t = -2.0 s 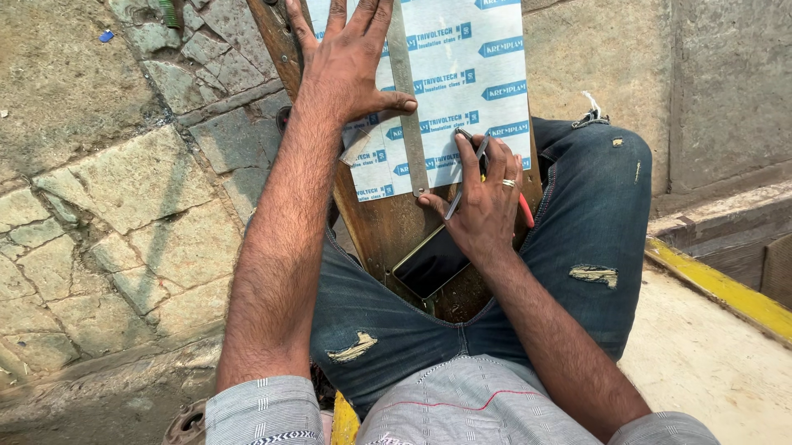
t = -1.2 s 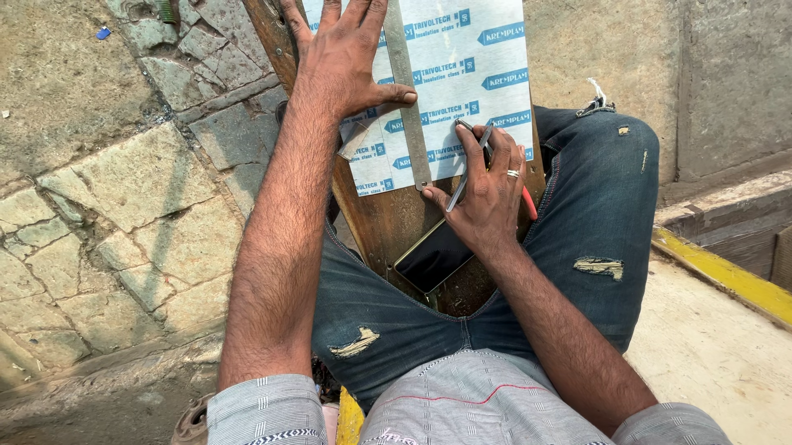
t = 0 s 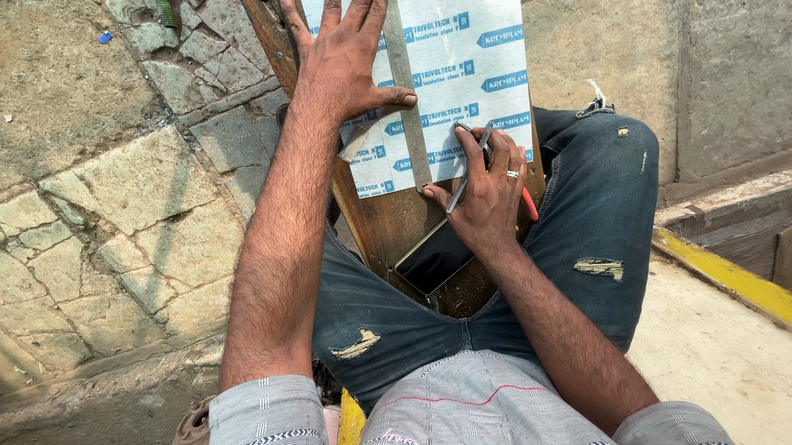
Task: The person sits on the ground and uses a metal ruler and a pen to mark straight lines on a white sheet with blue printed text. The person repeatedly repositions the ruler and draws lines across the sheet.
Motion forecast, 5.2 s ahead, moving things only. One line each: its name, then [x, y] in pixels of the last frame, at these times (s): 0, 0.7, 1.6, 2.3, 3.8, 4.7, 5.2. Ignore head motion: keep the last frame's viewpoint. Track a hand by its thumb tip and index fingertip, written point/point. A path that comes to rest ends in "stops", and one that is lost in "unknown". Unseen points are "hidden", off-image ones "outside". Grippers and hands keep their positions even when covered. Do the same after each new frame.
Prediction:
left hand: [415, 109]/outside [412, 121]/outside [412, 119]/outside [411, 119]/outside [412, 120]/outside [412, 119]/outside [407, 131]/outside

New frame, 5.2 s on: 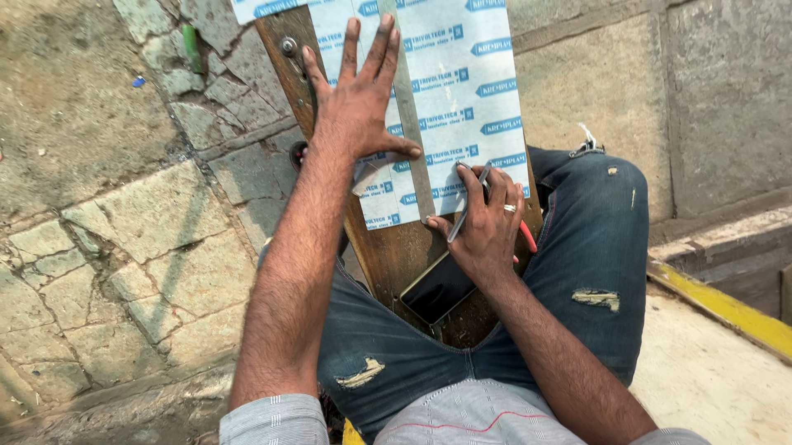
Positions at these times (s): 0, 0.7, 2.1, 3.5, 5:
gray pen: [469, 205] [468, 203] [468, 200] [456, 31] [465, 228]
right hand: [427, 223]/[463, 170] [425, 221]/[462, 168] [426, 220]/[465, 167] [435, 6]/[436, 11] [454, 222]/[447, 216]

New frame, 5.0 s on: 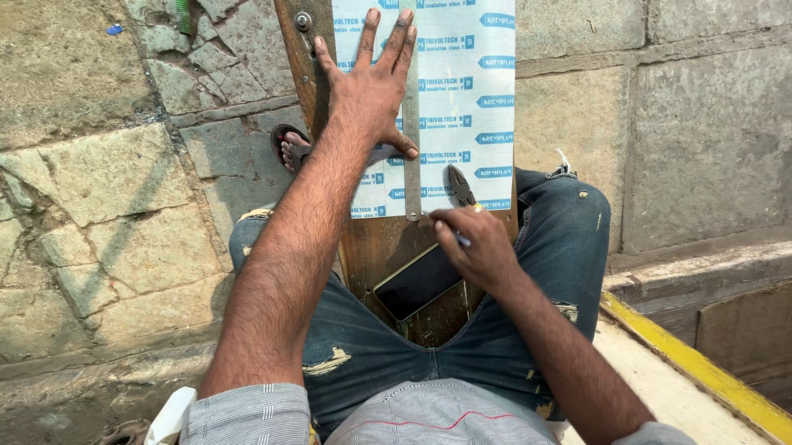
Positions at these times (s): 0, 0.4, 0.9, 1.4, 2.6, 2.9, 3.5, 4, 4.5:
metal ruler: [410, 109] [411, 109] [410, 106] [407, 98] [408, 96] [407, 102] [405, 121] [386, 147] [386, 145]
gray pen: [450, 231] [449, 211] [446, 203] [451, 20] [444, 2] [470, 102] [501, 160] hidden hidden
white sheet with blue print: [437, 90] [437, 90] [437, 90] [437, 90] [437, 90] [437, 90] [437, 90] [437, 90] outside
red and yellow handled pliers: [473, 210] [473, 210] [473, 210] [473, 210] [473, 210] [473, 210] [491, 211] [518, 168] [543, 148]
left hand: [407, 160]/[410, 33] [408, 162]/[408, 35] [409, 159]/[408, 30] [405, 161]/[405, 31] [407, 158]/[405, 33] [409, 158]/[404, 31] [414, 166]/[404, 110] [393, 177]/[382, 135] [406, 182]/[378, 139]
right hand: [441, 223]/[434, 218] [440, 204]/[436, 207] [436, 195]/[434, 201] [441, 1]/[430, 17] outside [461, 81]/[451, 74] [469, 200]/[489, 169] [504, 146]/[519, 125] [518, 123]/[538, 100]

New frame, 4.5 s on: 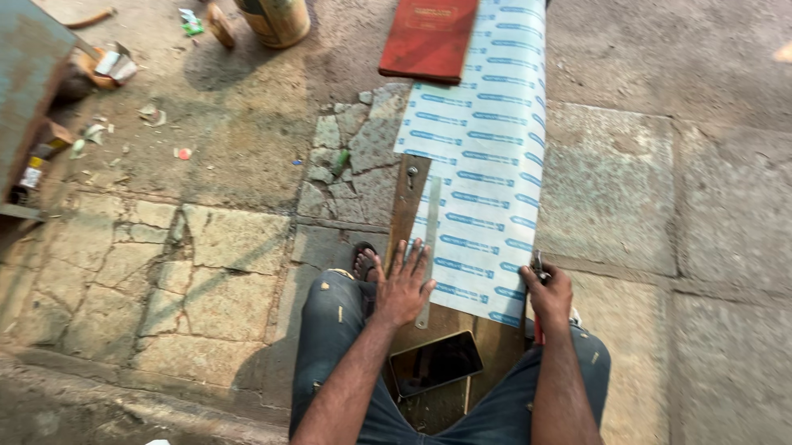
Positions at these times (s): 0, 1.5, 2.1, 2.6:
metal ruler: [429, 252] [432, 227] [434, 224] [427, 208]
white sheet with blue print: [480, 155] [492, 155] [502, 211] [488, 240]
red and yellow handled pliers: [540, 294] [537, 272] [518, 342] [515, 357]
left hand: [435, 282]/[425, 247] [426, 272]/[426, 239] [425, 268]/[426, 231] [425, 246]/[420, 215]
right hand: [522, 270]/[540, 263] [526, 245]/[543, 240] [515, 306]/[522, 300] [499, 320]/[508, 319]

